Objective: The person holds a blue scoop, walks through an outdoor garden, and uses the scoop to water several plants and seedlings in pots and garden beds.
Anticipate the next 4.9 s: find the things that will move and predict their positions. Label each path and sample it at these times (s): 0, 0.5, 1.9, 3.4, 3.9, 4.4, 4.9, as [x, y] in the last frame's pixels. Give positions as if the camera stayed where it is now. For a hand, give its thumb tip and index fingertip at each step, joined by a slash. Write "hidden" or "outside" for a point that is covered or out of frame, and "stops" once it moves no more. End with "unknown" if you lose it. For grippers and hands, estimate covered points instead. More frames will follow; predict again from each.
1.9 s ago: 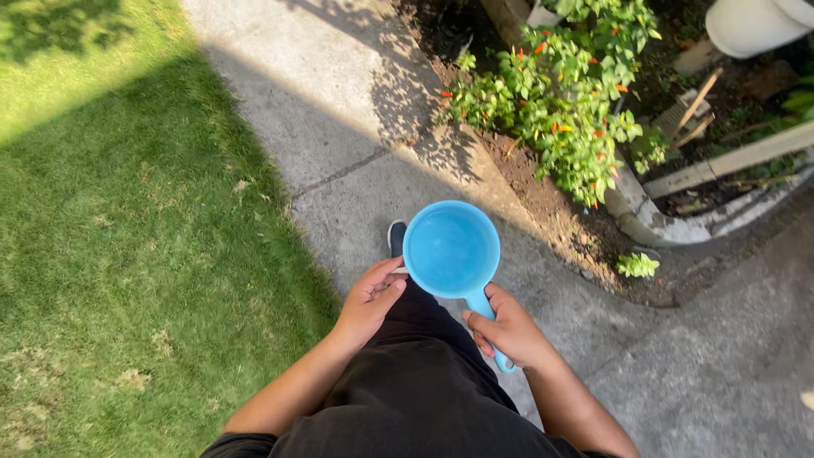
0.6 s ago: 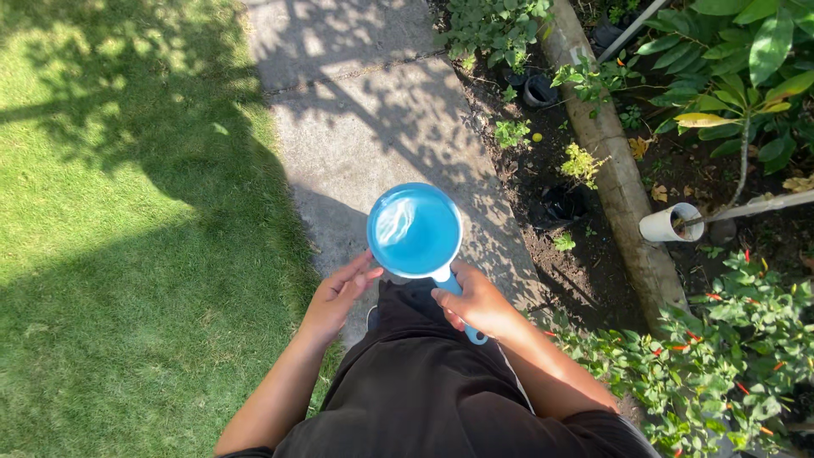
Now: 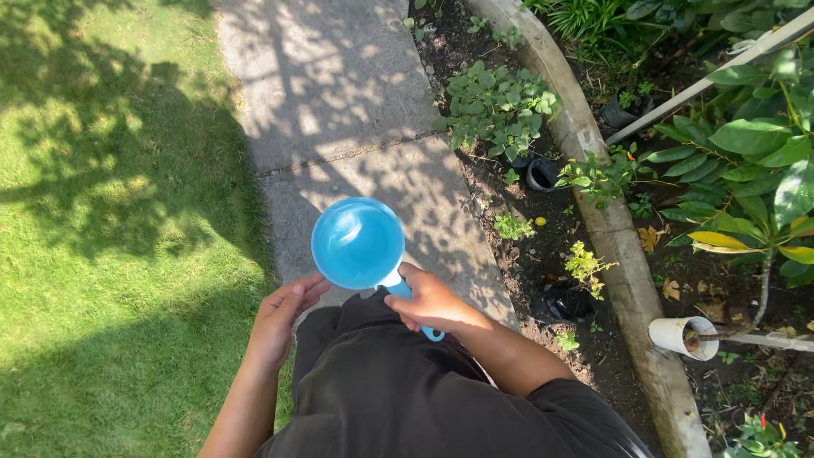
blue plastic water scoop: [360, 246] [360, 74] outside outside outside outside outside
left hand: [297, 286]/[319, 277] [301, 109]/[322, 114] outside outside outside outside outside
right hand: [389, 301]/[385, 278] [367, 118]/[369, 116] outside outside outside outside outside

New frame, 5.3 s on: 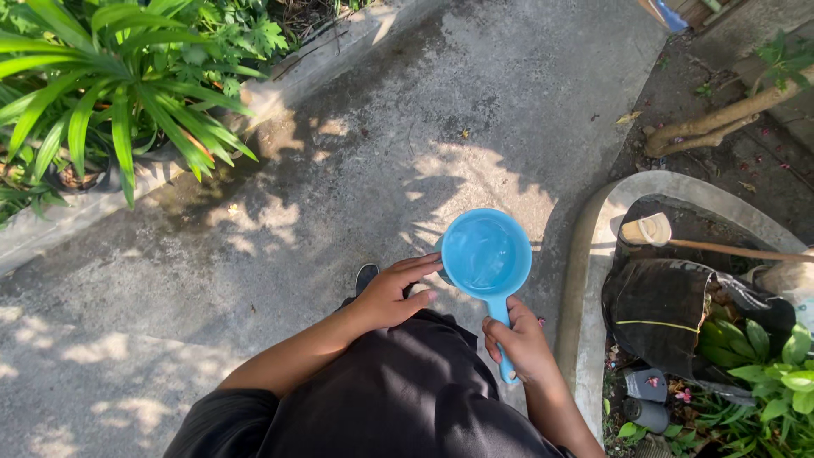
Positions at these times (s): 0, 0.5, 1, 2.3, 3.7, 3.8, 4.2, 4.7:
blue plastic water scoop: [487, 258] [505, 92] outside outside outside outside outside outside
left hand: [432, 297]/[443, 263] [450, 127]/[461, 100] outside outside outside outside outside outside
right hand: [485, 322]/[484, 308] [504, 144]/[503, 137] outside outside outside outside outside outside

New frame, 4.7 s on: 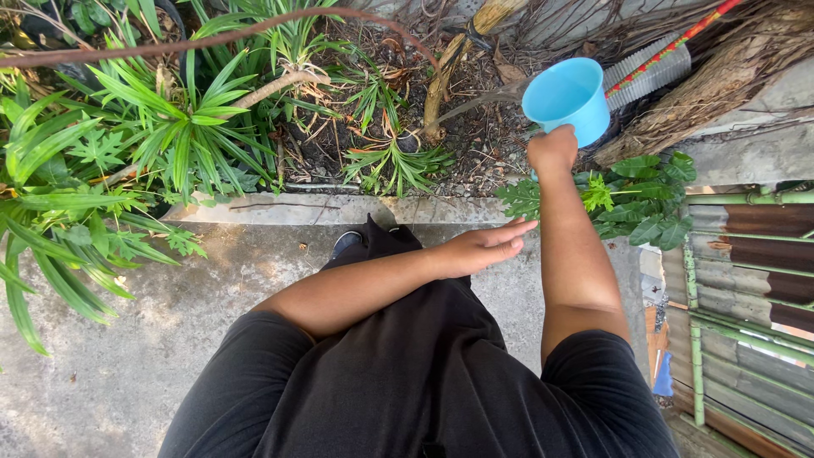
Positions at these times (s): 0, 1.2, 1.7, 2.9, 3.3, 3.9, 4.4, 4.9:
blue plastic water scoop: [566, 102] [628, 72] [580, 87] [309, 301] [213, 393] outside outside outside
left hand: [515, 243]/[532, 221] [449, 162]/[455, 152] [376, 191]/[385, 184] [289, 325]/[270, 301] [203, 427]/[209, 396] outside outside outside
right hand: [542, 132]/[560, 134] [569, 139]/[594, 124] [561, 160]/[573, 149] [362, 315]/[364, 297] [278, 380]/[260, 360] outside outside outside

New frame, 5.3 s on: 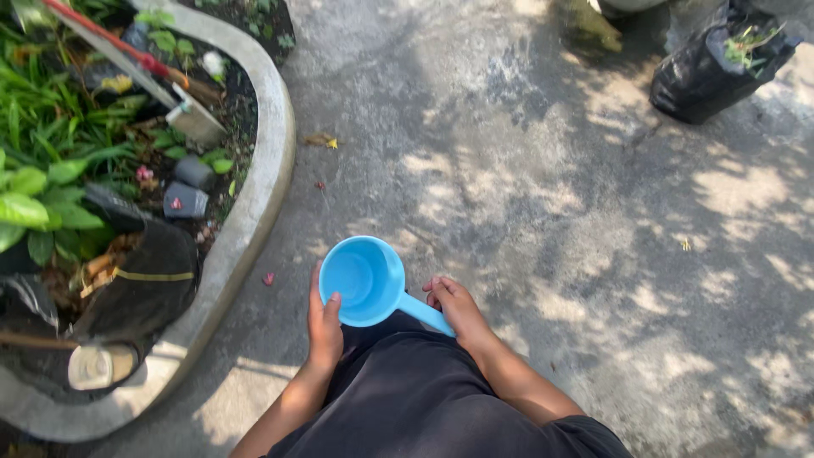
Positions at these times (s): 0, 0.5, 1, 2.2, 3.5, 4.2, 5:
blue plastic water scoop: [364, 282] [346, 85] outside outside outside outside outside
left hand: [336, 293]/[322, 263] [322, 87]/[309, 66] outside outside outside outside outside
right hand: [433, 278]/[423, 290] [419, 106]/[405, 121] outside outside outside outside outside

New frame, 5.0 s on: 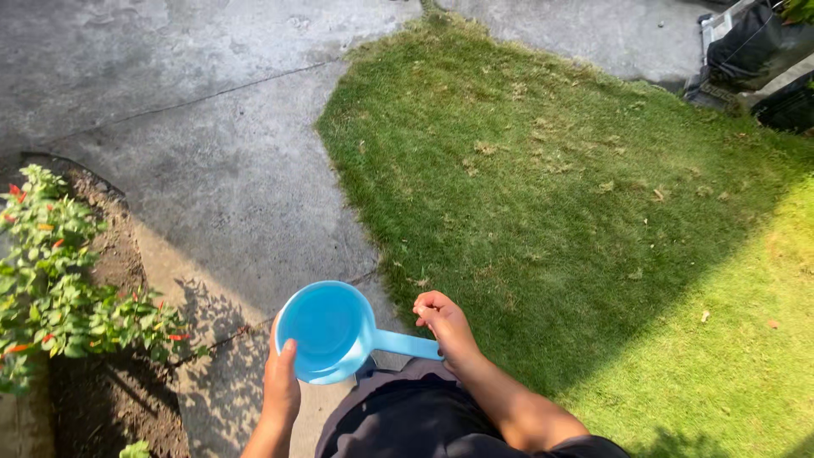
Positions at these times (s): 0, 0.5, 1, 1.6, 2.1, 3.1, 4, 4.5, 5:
blue plastic water scoop: [328, 332] [332, 149] [232, 59] outside outside outside outside outside outside
left hand: [289, 340]/[287, 312] [312, 152]/[301, 130] [200, 52]/[212, 59] outside outside outside outside outside outside
right hand: [421, 310]/[418, 309] [414, 156]/[409, 158] [302, 19]/[296, 24] outside outside outside outside outside outside

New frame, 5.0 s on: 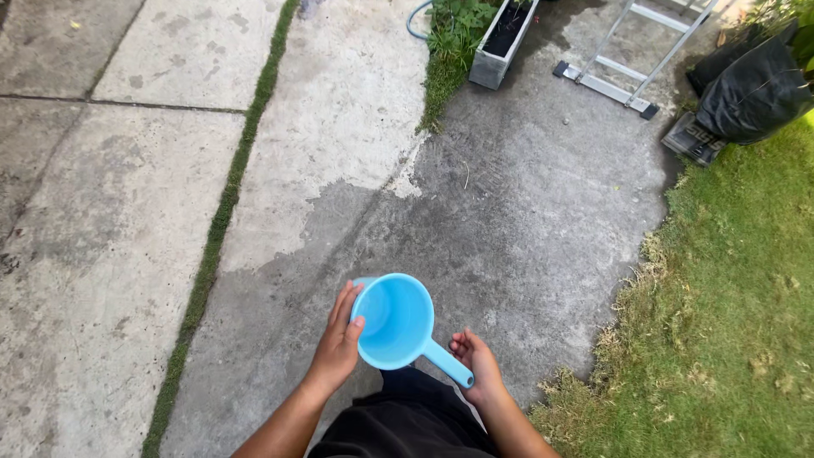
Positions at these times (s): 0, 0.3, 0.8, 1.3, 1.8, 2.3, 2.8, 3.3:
blue plastic water scoop: [393, 322] [367, 232] [298, 105] [298, 18] outside outside outside outside
left hand: [359, 319]/[359, 291] [336, 230]/[331, 210] [263, 86]/[275, 99] outside/[280, 14] outside outside outside outside
right hand: [468, 332]/[458, 341] [444, 244]/[436, 253] [373, 130]/[366, 134] [366, 57]/[358, 61] outside outside outside outside

